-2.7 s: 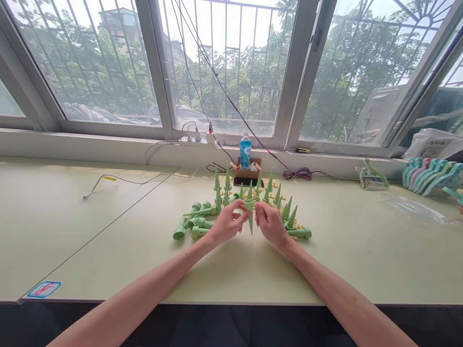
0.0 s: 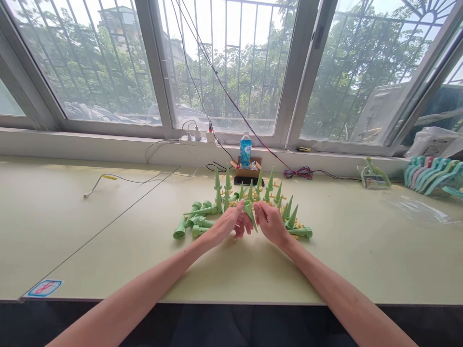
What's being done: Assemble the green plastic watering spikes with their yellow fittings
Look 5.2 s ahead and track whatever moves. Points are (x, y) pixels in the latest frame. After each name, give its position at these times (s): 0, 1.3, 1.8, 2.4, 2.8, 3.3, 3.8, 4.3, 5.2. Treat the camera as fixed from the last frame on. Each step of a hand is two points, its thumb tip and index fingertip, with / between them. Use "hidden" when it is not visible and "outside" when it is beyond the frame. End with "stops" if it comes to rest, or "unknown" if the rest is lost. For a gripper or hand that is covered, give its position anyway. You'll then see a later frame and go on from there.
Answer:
green plastic watering spike: (250, 213) (251, 214) (251, 213) (251, 215) (251, 215) (251, 215) (251, 214) (249, 212) (250, 201)
left hand: (244, 200)/(252, 230) (246, 202)/(252, 230) (246, 201)/(253, 231) (246, 201)/(253, 231) (246, 201)/(253, 231) (246, 203)/(253, 230) (246, 204)/(255, 229) (252, 213)/(254, 225) (254, 214)/(252, 214)

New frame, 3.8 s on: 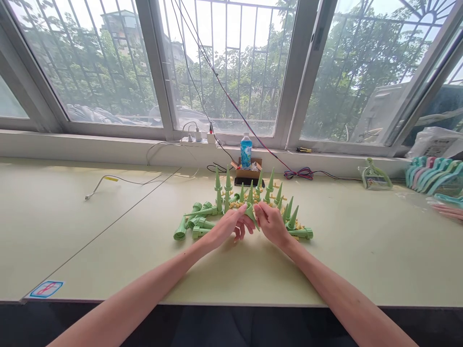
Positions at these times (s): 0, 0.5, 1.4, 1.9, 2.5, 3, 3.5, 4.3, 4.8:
green plastic watering spike: (252, 215) (250, 213) (250, 202) (250, 203) (251, 207) (250, 216) (250, 211) stops
left hand: (247, 205)/(255, 230) (253, 214)/(254, 226) (254, 215)/(252, 215) (253, 213)/(250, 207) (250, 205)/(249, 220) (251, 210)/(249, 211) (253, 210)/(250, 205) (244, 200)/(246, 230) (247, 203)/(251, 227)

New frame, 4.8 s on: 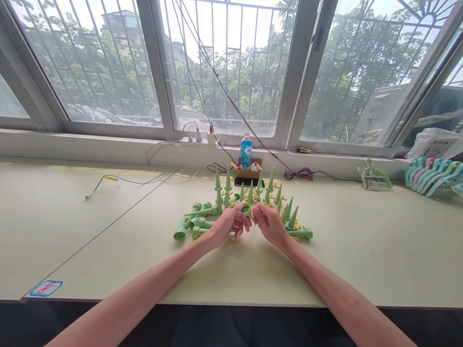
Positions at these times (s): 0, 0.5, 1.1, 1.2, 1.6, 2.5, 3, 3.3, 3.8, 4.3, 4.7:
left hand: (246, 203)/(250, 227) (244, 203)/(251, 222) (250, 214)/(250, 218) (251, 216)/(249, 218) (254, 219)/(250, 217) (256, 221)/(254, 216) (256, 217)/(254, 217) (254, 214)/(249, 224) (252, 215)/(252, 222) (256, 219)/(244, 225) (255, 217)/(244, 225)

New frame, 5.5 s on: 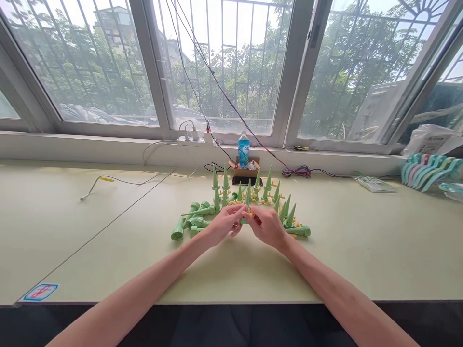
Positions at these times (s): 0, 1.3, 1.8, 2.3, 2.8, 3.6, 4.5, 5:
right hand: (247, 214)/(257, 224) (243, 220)/(253, 228) (243, 220)/(254, 228) (242, 221)/(254, 229) (242, 221)/(255, 230) (242, 221)/(256, 230) (241, 221)/(250, 229) (241, 222)/(250, 230)

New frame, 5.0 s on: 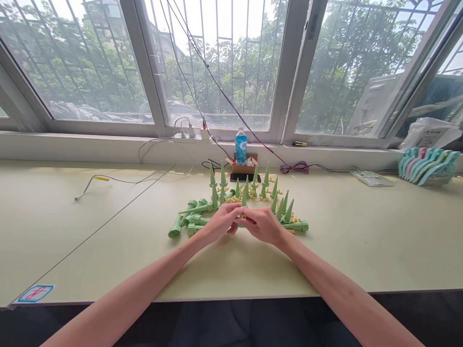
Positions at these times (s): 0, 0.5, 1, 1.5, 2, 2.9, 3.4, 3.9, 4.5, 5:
left hand: (248, 208)/(241, 220) (247, 209)/(241, 220) (247, 207)/(241, 220) (245, 202)/(242, 213) (245, 202)/(240, 212) (248, 205)/(237, 214) (242, 200)/(245, 212) (243, 200)/(246, 212) (245, 203)/(240, 216) (245, 203)/(239, 217)

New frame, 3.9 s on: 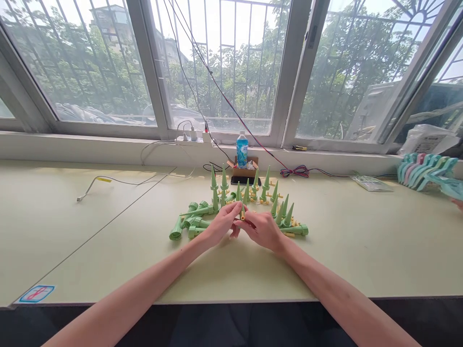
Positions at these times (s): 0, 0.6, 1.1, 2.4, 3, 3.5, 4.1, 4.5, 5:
small yellow fitting: (243, 218) (244, 222) (244, 223) (244, 224) (243, 223) (246, 215) (251, 216) stops
left hand: (244, 203)/(247, 215) (246, 205)/(240, 219) (246, 205)/(239, 219) (248, 209)/(241, 220) (248, 209)/(240, 220) (247, 204)/(244, 215) (249, 209)/(242, 215) (251, 218)/(242, 224) (250, 221)/(241, 222)
right hand: (239, 221)/(250, 229) (240, 223)/(249, 230) (241, 223)/(248, 230) (240, 225)/(249, 232) (240, 225)/(250, 233) (242, 217)/(252, 226) (255, 205)/(264, 217) stops

